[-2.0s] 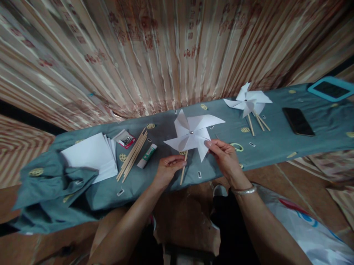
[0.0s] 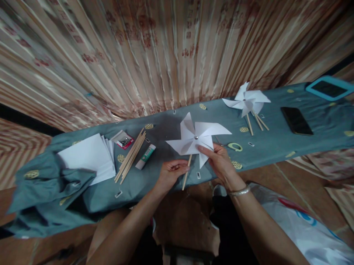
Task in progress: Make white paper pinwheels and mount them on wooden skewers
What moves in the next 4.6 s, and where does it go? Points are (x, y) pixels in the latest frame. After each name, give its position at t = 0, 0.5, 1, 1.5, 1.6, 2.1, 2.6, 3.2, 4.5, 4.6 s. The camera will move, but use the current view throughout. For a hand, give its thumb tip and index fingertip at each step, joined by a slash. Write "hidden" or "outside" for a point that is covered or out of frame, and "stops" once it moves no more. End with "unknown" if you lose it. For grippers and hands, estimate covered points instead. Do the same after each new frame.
white paper pinwheel on a wooden skewer: (196, 138) (195, 138) (199, 139) (202, 141) (201, 140) stops
right hand: (197, 147)/(197, 143) (195, 147)/(196, 144) (202, 147)/(202, 144) (205, 149)/(206, 147) (204, 150)/(204, 146) (199, 149)/(199, 148) (198, 149)/(199, 148) (207, 142)/(204, 144) (199, 148)/(200, 148) (198, 148)/(199, 147)

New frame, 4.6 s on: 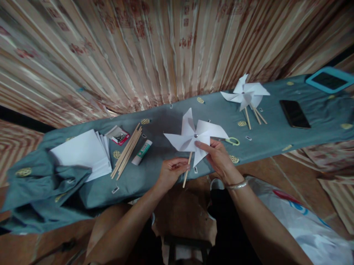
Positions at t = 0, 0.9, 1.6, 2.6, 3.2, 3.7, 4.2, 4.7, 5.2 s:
right hand: (195, 143)/(196, 142) (206, 136)/(202, 137) (201, 136)/(200, 136) (201, 136)/(200, 136) (201, 136)/(201, 136) (209, 131)/(205, 137) (210, 134)/(209, 137) (208, 135)/(208, 137) (214, 134)/(210, 137)

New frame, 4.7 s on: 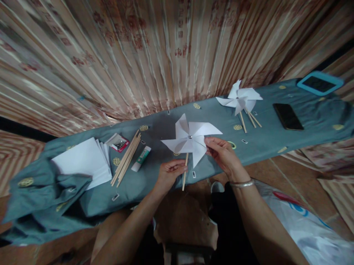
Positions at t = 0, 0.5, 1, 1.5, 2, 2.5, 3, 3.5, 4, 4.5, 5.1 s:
white paper pinwheel on a wooden skewer: (190, 137) (198, 143) (198, 144) (197, 143) (195, 143) stops
left hand: (190, 168)/(187, 163) (193, 173)/(190, 167) (196, 175)/(192, 170) (197, 174)/(193, 169) (197, 174)/(193, 170) (198, 175)/(193, 164) (198, 179)/(195, 158) (201, 178)/(195, 162) (202, 180)/(194, 175) (202, 179)/(191, 173) (202, 178)/(194, 162)
right hand: (204, 141)/(204, 143) (209, 140)/(206, 143) (206, 141)/(204, 143) (203, 142)/(204, 144) (200, 142)/(201, 144) stops

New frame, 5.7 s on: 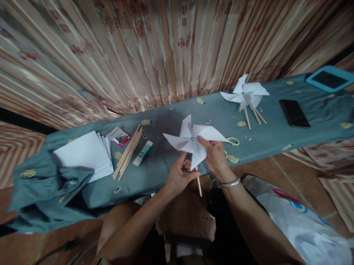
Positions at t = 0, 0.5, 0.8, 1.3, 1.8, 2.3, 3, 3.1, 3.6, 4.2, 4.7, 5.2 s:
white paper pinwheel on a wooden skewer: (192, 138) (185, 133) (185, 133) (191, 132) (185, 124) (188, 123) (185, 122) (184, 122) (190, 124) stops
left hand: (202, 174)/(193, 149) (199, 169)/(185, 143) (196, 168)/(183, 142) (202, 170)/(197, 165) (193, 160)/(192, 158) (194, 160)/(193, 157) (192, 158)/(191, 161) (193, 159)/(192, 158) (195, 163)/(194, 160) (192, 160)/(191, 157) (193, 160)/(191, 165) (194, 162)/(193, 159)
right hand: (197, 137)/(197, 137) (191, 145)/(191, 138) (186, 153)/(185, 142) (191, 144)/(191, 138) (211, 137)/(209, 137) (209, 138)/(206, 139) (184, 155)/(181, 157) (193, 149)/(190, 151) (209, 135)/(210, 131) (192, 144)/(195, 152) (182, 151)/(184, 159) (207, 135)/(210, 129)

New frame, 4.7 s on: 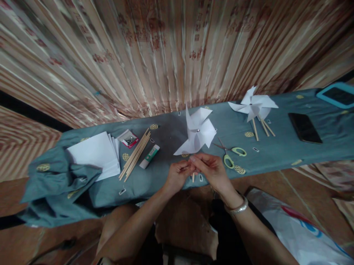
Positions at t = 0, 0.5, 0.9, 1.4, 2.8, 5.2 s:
white paper pinwheel on a wooden skewer: (197, 130) (197, 130) (193, 128) (195, 129) (242, 105) (243, 110)
left hand: (201, 167)/(198, 172) (201, 169)/(200, 166) (199, 166)/(197, 162) (202, 168)/(200, 164) (198, 177)/(200, 168) (207, 233)/(203, 230)
right hand: (191, 157)/(191, 165) (215, 143)/(219, 138) (205, 149)/(207, 146) (194, 153)/(198, 156) (250, 123)/(254, 124) (112, 165)/(108, 159)

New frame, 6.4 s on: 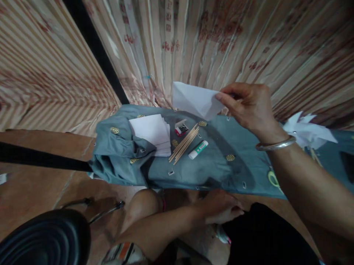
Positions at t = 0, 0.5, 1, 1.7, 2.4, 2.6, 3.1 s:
square white paper sheet: (196, 100) (257, 140) (244, 162) (238, 154) (233, 153) stops
left hand: (242, 214)/(241, 214) (235, 183)/(238, 177) (225, 171)/(228, 169) (231, 178)/(239, 166) (229, 182)/(231, 163) stops
right hand: (216, 98)/(216, 100) (252, 158)/(251, 161) (243, 181)/(239, 175) (245, 157)/(243, 157) (242, 155)/(239, 156) stops

